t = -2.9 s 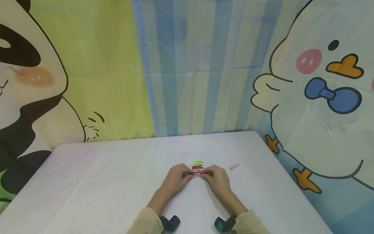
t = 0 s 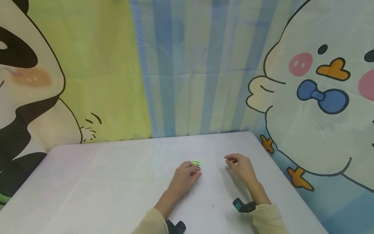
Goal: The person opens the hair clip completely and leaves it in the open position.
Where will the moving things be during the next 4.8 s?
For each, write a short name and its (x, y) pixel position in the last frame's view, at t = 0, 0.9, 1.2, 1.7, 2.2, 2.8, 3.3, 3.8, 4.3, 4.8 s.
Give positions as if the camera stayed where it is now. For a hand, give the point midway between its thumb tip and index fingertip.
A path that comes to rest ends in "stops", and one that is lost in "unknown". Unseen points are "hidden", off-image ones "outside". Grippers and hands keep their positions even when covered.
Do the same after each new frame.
light pink hair clip: hidden (231, 167) (231, 167) (231, 167) (230, 167) (230, 167) (228, 166) (219, 165) (206, 167) (199, 173)
left hand: (200, 173) (227, 166) (227, 167) (227, 168) (226, 167) (227, 166) (224, 165) (215, 163) (202, 166) (194, 173)
right hand: (225, 161) (235, 164) (234, 165) (233, 166) (233, 167) (232, 167) (230, 167) (221, 166) (208, 167) (201, 174)

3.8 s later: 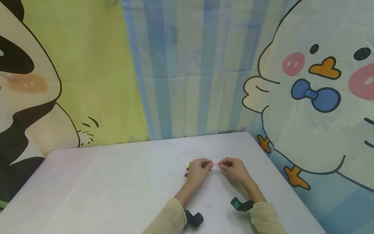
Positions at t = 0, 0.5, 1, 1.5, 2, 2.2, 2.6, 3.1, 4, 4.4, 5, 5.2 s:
light pink hair clip: (215, 165) (202, 168) (195, 174) (194, 177) (194, 178) (194, 178) (194, 177) (194, 176) (193, 175) stops
left hand: (211, 164) (198, 167) (191, 174) (190, 178) (189, 179) (189, 179) (189, 179) (191, 177) (190, 176) stops
right hand: (218, 167) (205, 168) (198, 175) (196, 179) (197, 179) (197, 179) (197, 180) (197, 178) (193, 175) stops

